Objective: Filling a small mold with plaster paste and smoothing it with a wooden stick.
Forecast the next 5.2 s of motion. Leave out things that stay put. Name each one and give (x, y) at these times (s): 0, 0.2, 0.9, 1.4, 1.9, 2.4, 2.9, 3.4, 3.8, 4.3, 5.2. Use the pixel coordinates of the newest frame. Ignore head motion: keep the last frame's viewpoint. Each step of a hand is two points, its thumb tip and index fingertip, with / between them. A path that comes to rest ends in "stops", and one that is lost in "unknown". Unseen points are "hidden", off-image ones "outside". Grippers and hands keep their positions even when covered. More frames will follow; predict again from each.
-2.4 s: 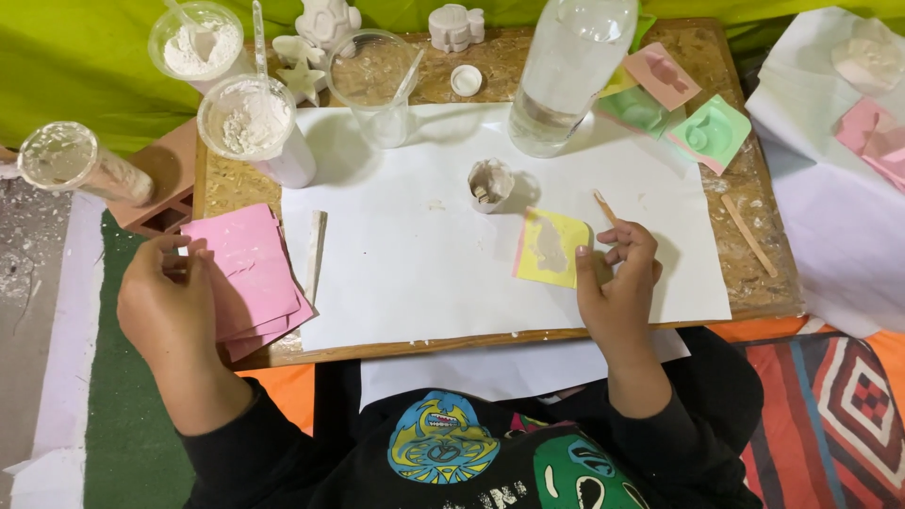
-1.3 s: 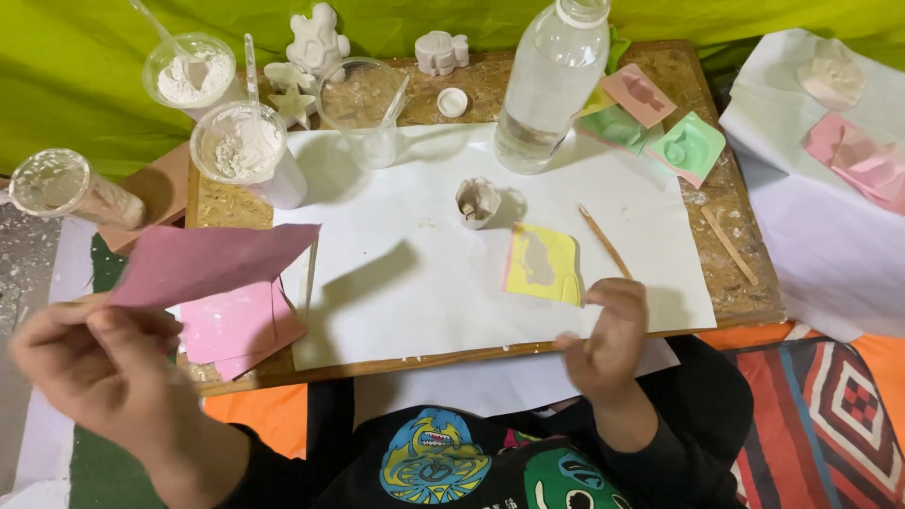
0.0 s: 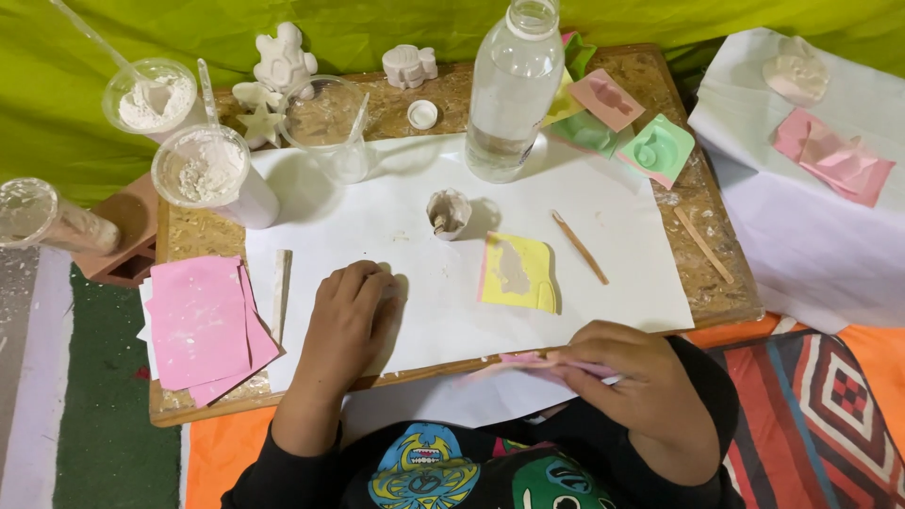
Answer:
pink paper sheet: (544, 365) (620, 248) (546, 320) (614, 256) (542, 307) (550, 343) (603, 290) (585, 264) (589, 264) (531, 310) (527, 341)
small plaster mixing cup with stirrer: (448, 215) (448, 215) (448, 215) (448, 215) (448, 215) (448, 215) (448, 215) (448, 215) (448, 215) (436, 210) (422, 197)
left hand: (388, 298)/(390, 281) (388, 294)/(389, 280) (398, 301)/(392, 287) (398, 300)/(391, 285) (393, 297)/(391, 283) (389, 300)/(387, 283) (389, 298)/(387, 286) (390, 308)/(383, 278) (417, 260)/(395, 201) (445, 226)/(444, 197) (384, 219)/(397, 196)
right hand: (569, 355)/(575, 355) (648, 271)/(661, 287) (588, 317)/(585, 319) (616, 288)/(632, 297) (552, 347)/(570, 360) (604, 361)/(593, 351) (615, 287)/(614, 273) (605, 292)/(616, 304) (602, 292)/(614, 288) (569, 328)/(557, 322) (570, 339)/(558, 324)

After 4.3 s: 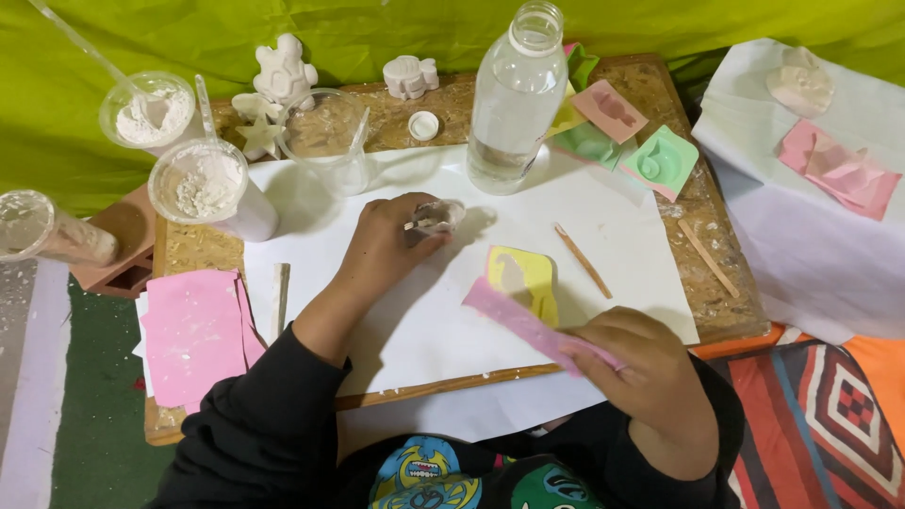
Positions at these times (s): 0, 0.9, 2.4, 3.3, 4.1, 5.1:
pink paper sheet: (533, 327) (529, 358) (598, 299) (525, 358) (561, 280) (589, 278)
small plaster mixing cup with stirrer: (436, 222) (421, 207) stops
left hand: (445, 237)/(444, 208) (382, 230)/(395, 207) (390, 233)/(390, 231) (392, 233)/(393, 226) (391, 236)/(395, 222) (391, 237)/(392, 229)
right hand: (571, 345)/(559, 339) (572, 356)/(560, 341) (621, 307)/(616, 281) (581, 355)/(562, 338) (597, 312)/(585, 289) (621, 319)/(616, 297)

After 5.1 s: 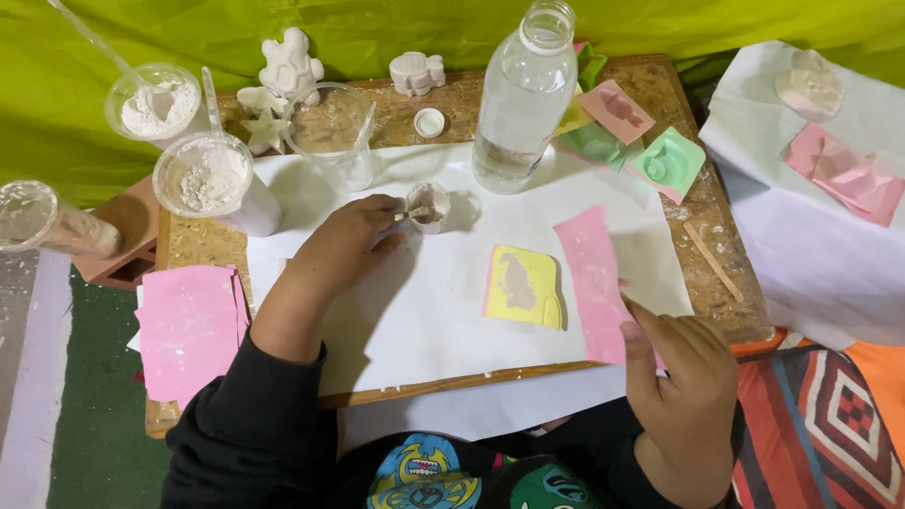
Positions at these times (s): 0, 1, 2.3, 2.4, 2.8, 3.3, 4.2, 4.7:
pink paper sheet: (597, 283) (598, 297) (532, 367) (612, 283) (589, 282) (515, 394) (598, 285) (534, 379)
right hand: (629, 325)/(624, 303) (626, 314)/(611, 296) (598, 363)/(564, 346) (641, 307)/(637, 286) (625, 323)/(609, 296) (589, 395)/(548, 377) (637, 329)/(629, 302) (604, 377)/(567, 365)

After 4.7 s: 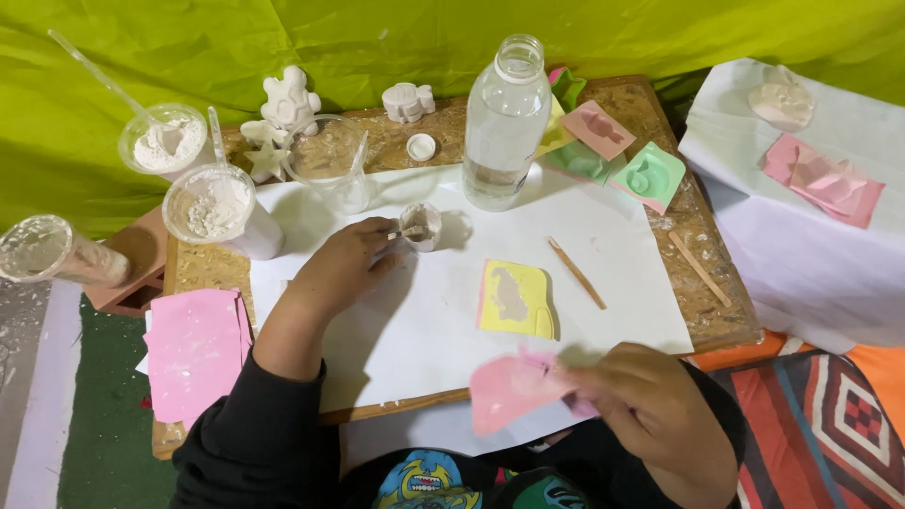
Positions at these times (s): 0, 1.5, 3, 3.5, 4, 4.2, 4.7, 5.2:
pink paper sheet: (523, 387) (558, 310) (531, 359) (550, 363) (599, 312) (522, 387) (532, 334) (537, 346)
right hand: (590, 382)/(554, 372) (604, 348)/(581, 342) (593, 360)/(567, 348) (609, 369)/(564, 369) (620, 319)/(613, 303) (584, 376)/(557, 364) (586, 360)/(562, 341) (608, 352)/(580, 348)

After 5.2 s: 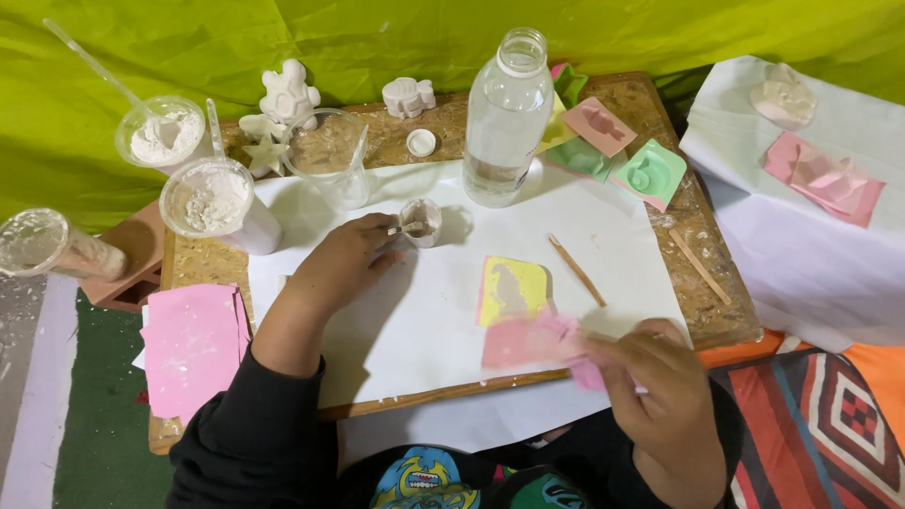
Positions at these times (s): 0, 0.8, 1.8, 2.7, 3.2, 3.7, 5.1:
pink paper sheet: (539, 344) (534, 363) (514, 411) (549, 364) (593, 314) (523, 388) (534, 404)
right hand: (610, 350)/(582, 345) (579, 380)/(555, 370) (581, 405)/(563, 398) (598, 377)/(580, 360) (613, 320)/(610, 301) (573, 389)/(552, 370) (592, 379)/(564, 371)

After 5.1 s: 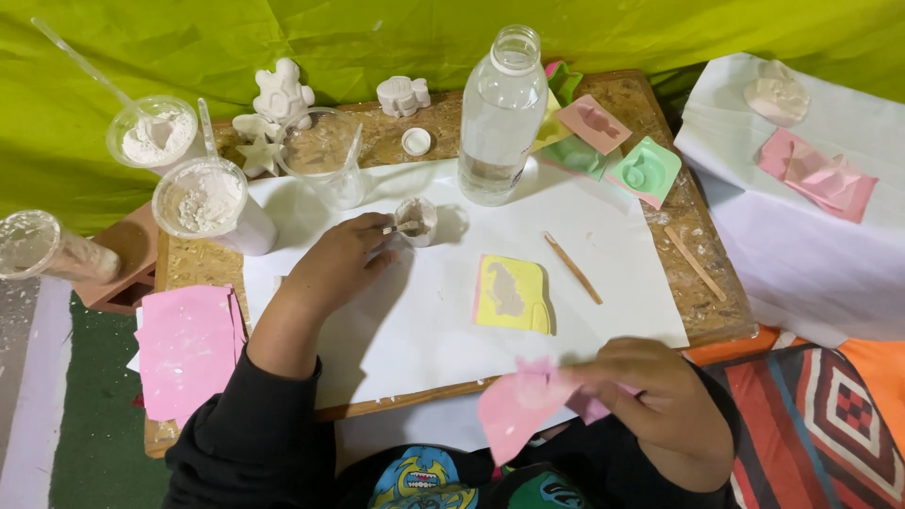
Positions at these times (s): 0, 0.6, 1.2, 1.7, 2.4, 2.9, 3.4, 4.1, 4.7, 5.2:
pink paper sheet: (530, 403) (533, 366) (527, 360) (543, 334) (534, 339) (545, 380) (587, 316) (557, 305) (554, 328) (517, 405)
right hand: (588, 377)/(560, 370) (580, 376)/(550, 366) (581, 374)/(551, 370) (598, 340)/(575, 337) (590, 350)/(572, 339) (587, 384)/(557, 377) (601, 325)/(594, 306) (602, 340)/(584, 322) (598, 345)/(587, 321) (586, 390)/(556, 385)

